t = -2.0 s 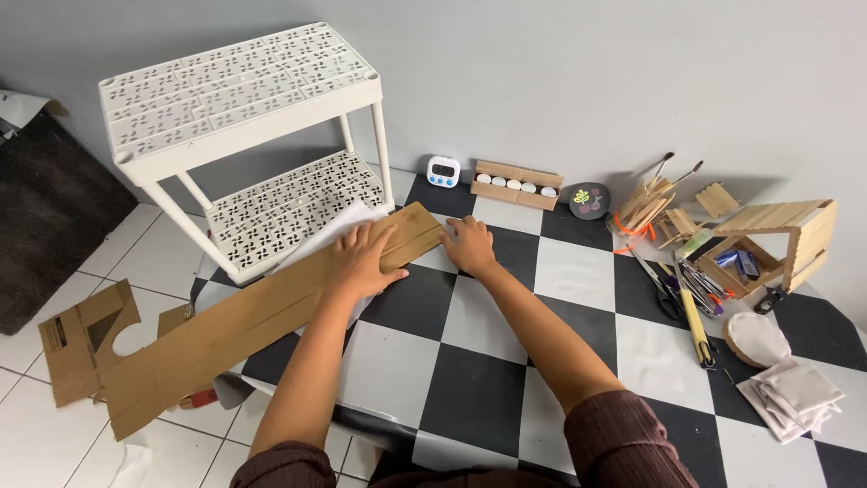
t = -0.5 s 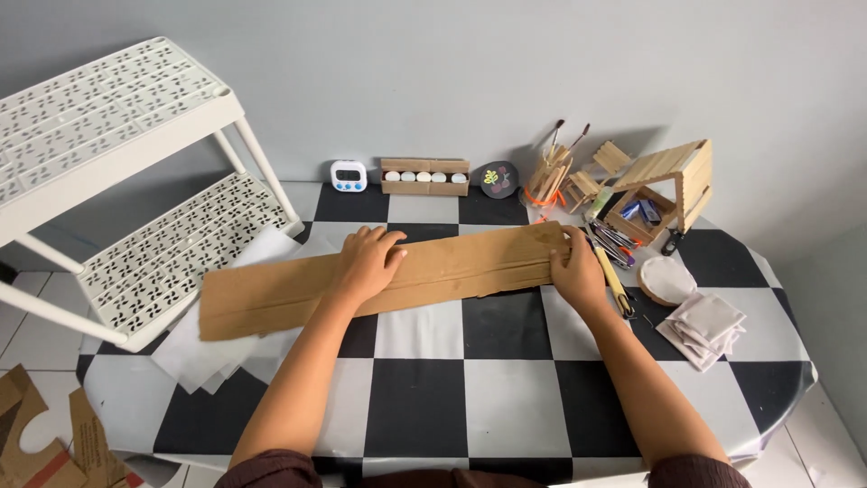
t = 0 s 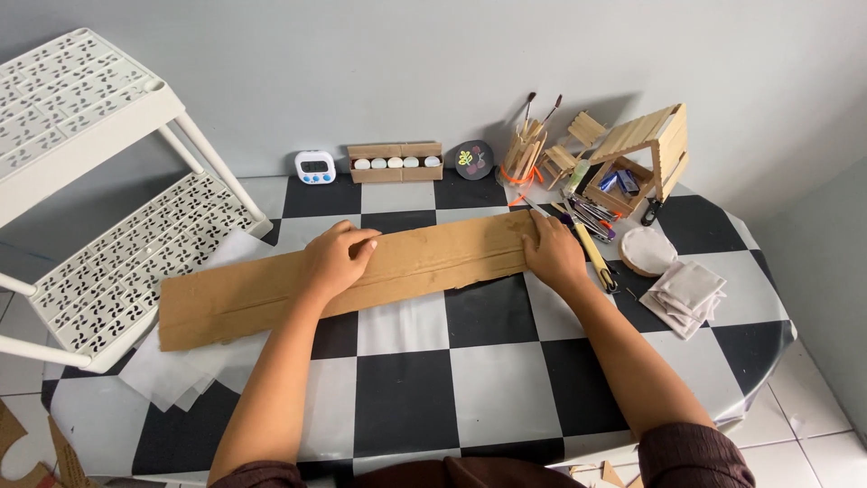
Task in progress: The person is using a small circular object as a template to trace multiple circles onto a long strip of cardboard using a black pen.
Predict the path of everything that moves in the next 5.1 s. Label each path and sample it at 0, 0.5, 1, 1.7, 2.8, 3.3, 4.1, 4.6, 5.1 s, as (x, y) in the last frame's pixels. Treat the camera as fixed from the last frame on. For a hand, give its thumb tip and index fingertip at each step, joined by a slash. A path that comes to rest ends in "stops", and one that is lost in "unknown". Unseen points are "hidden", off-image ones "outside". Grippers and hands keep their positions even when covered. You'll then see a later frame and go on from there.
thick tan round disc: (645, 259) (645, 259) (634, 256) (590, 233) (506, 253) stops
white round sheet: (649, 248) (649, 248) (635, 243) (592, 222) (577, 235) (638, 245) stops
stack of white square pieces: (684, 297) (684, 297) (684, 297) (684, 297) (684, 297) (684, 297) (681, 301) (681, 298) (672, 256)
left hand: (372, 244)/(375, 238) (398, 269)/(398, 243) (397, 270)/(397, 246) (394, 267)/(395, 244) (394, 268)/(395, 244) (393, 270)/(395, 245) (391, 270)/(394, 246) (439, 261)/(446, 254) (618, 281)/(631, 251)
right hand: (524, 238)/(534, 214) (553, 225)/(560, 221) (616, 247)/(644, 236) (575, 247)/(595, 214) (559, 264)/(566, 232) (623, 254)/(651, 242) (656, 290)/(675, 262) (657, 289)/(672, 262) (654, 249)/(671, 226)

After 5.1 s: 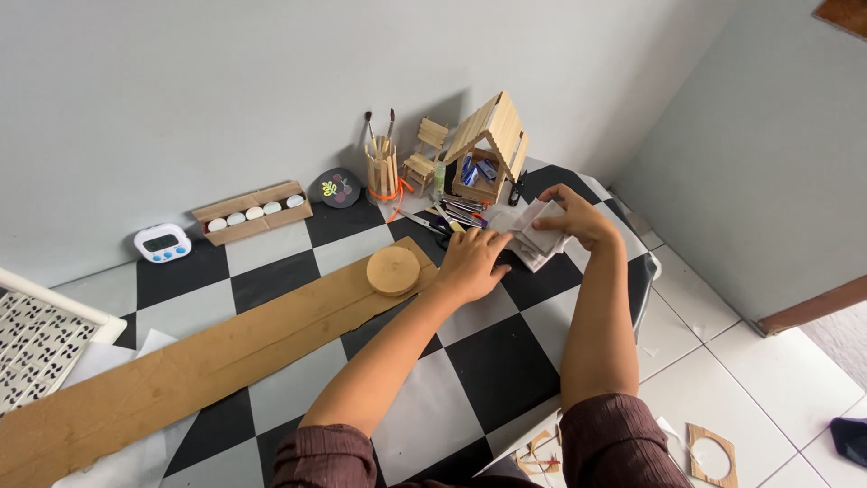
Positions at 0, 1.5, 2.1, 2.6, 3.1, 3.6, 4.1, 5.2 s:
thick tan round disc: (393, 270) (393, 270) (381, 287) stops
stack of white square pieces: (539, 232) (524, 222) stops
black pen: hidden (453, 212) (427, 227) (431, 227) (432, 226) (433, 222) (422, 232) (421, 245)
left hand: (506, 267)/(510, 235) (335, 316)/(330, 278) (388, 317)/(378, 264) (393, 312)/(380, 268) (389, 308)/(375, 271) (391, 309)/(381, 273) (386, 306)/(382, 284) (385, 307)/(382, 283)
right hand: (528, 228)/(538, 201) (447, 216)/(451, 212) (425, 227)/(428, 220) (430, 224)/(430, 219) (414, 236)/(412, 232) (417, 232)/(413, 233) (408, 245)/(403, 245) (410, 263)/(407, 262)

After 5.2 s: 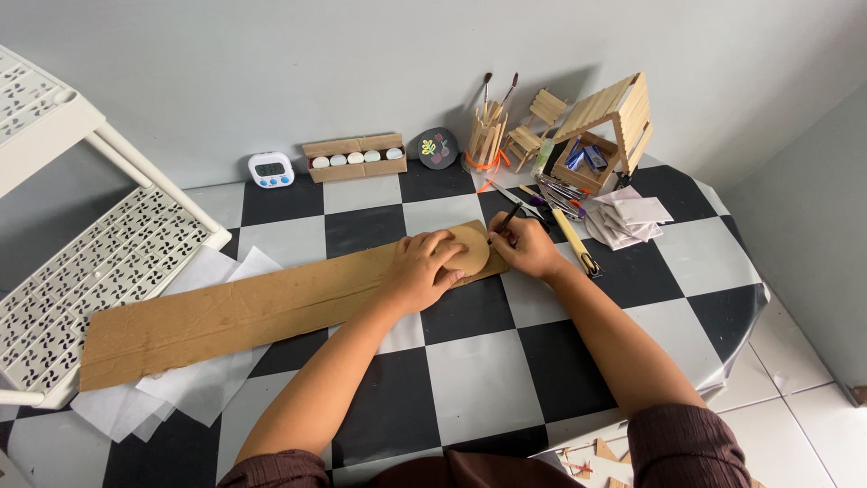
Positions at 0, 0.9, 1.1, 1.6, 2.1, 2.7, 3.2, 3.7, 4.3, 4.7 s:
thick tan round disc: (466, 251) (466, 250) (466, 250) (466, 251) (466, 250) (466, 250) (467, 250) (467, 250) (608, 199) (651, 254)
black pen: (508, 220) (509, 233) (509, 233) (508, 233) (510, 232) (513, 228) (516, 243) (498, 240) (661, 178) (703, 223)
right hand: (493, 235)/(490, 233) (493, 246)/(493, 247) (492, 246)/(494, 249) (491, 246)/(494, 249) (493, 244)/(494, 249) (494, 240)/(493, 242) (499, 220)/(489, 221) (477, 241)/(481, 225) (632, 178)/(642, 166) (653, 231)/(661, 221)

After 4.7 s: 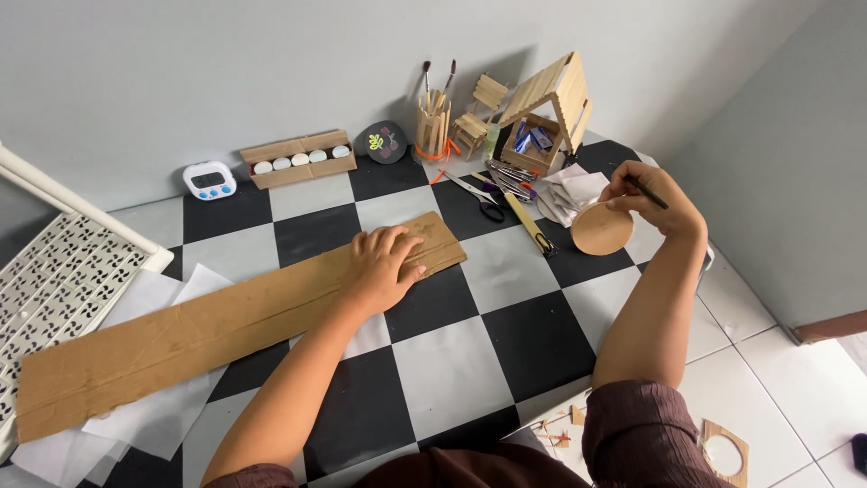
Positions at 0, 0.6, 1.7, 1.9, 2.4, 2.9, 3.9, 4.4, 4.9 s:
black pen: (646, 192) (645, 202) (449, 223) (466, 212) (468, 218) (469, 217) (465, 200) (464, 202) (460, 215)
thin cardboard disc with black painted face: (383, 142) (383, 142) (386, 142) (392, 165) (421, 236) stops
left hand: (422, 267)/(419, 244) (573, 277)/(576, 250) (387, 170)/(385, 151) (375, 194)/(389, 176) (402, 250)/(408, 242) (419, 259)/(416, 221) (425, 253)/(416, 227) stops
right hand: (602, 205)/(608, 195) (605, 219)/(611, 207) (427, 233)/(427, 213) (445, 207)/(442, 200) (447, 217)/(442, 206) (450, 202)/(436, 197) (445, 207)/(440, 214) (442, 210)/(440, 217) (446, 229)/(450, 237)

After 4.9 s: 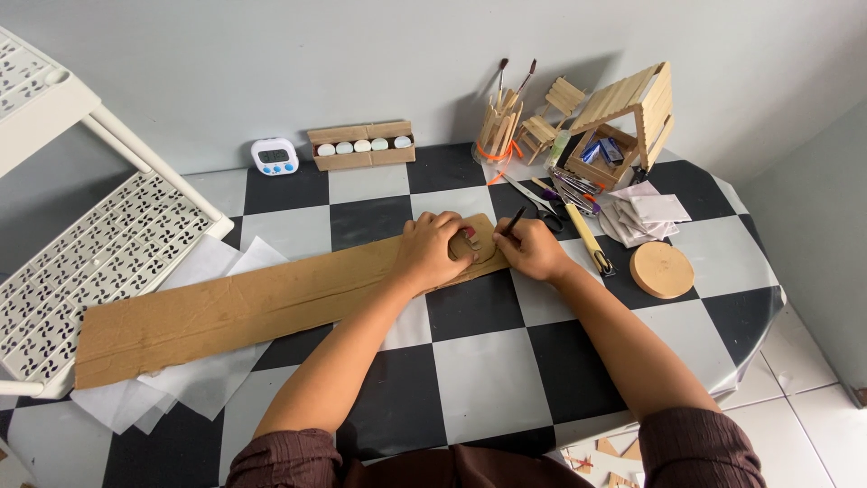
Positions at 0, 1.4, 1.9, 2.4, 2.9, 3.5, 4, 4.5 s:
black pen: (513, 222) (492, 241) (490, 258) (496, 240) (547, 171) (461, 217) (452, 221) (451, 208)
left hand: (472, 254)/(466, 229) (466, 249)/(466, 230) (464, 253)/(467, 229) (453, 248)/(466, 229) (480, 253)/(482, 255) (487, 276)/(481, 265) stops
right hand: (498, 236)/(500, 244) (476, 255)/(471, 261) (468, 263)/(461, 260) (475, 253)/(470, 254) (510, 182)/(505, 184) (454, 243)/(448, 240) (452, 249)/(453, 245) (443, 231)/(443, 233)

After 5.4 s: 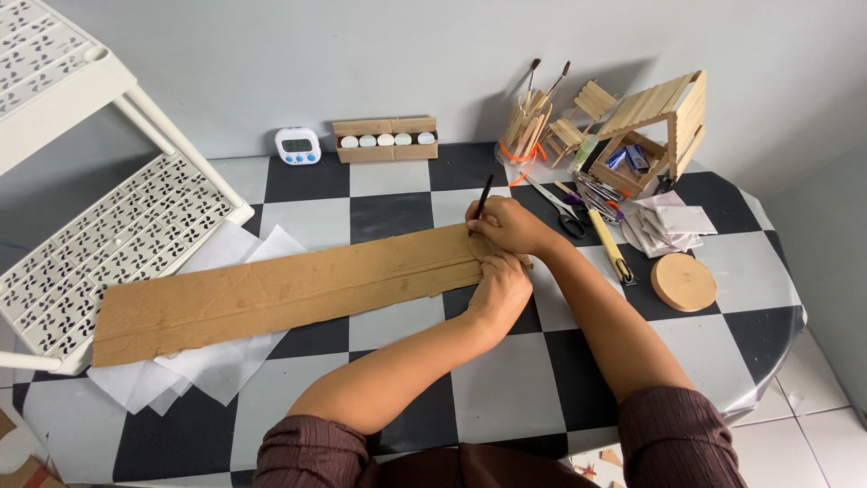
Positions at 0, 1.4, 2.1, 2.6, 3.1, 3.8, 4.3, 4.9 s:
long cardboard strip: (313, 289) (313, 289) (320, 289) (340, 276) stops
black pen: (482, 203) (542, 186) (500, 236) (515, 227) (515, 214) (516, 210) (508, 206) (525, 188)
thin cardboard disc with black painted face: (486, 245) (493, 241) (443, 220) (457, 229) (464, 239) stops
left hand: (510, 275)/(502, 263) (498, 263)/(495, 255) (450, 242)/(447, 196) (462, 251)/(463, 209) (467, 262)/(470, 218) (469, 263)/(467, 217) (466, 258)/(466, 219) (468, 258)/(458, 221)
right hand: (467, 224)/(466, 222) (525, 212)/(510, 210) (497, 284)/(485, 234) (506, 256)/(499, 214) (490, 208)/(487, 200) (495, 202)/(496, 194) (486, 200)/(471, 194) (498, 194)/(489, 198)

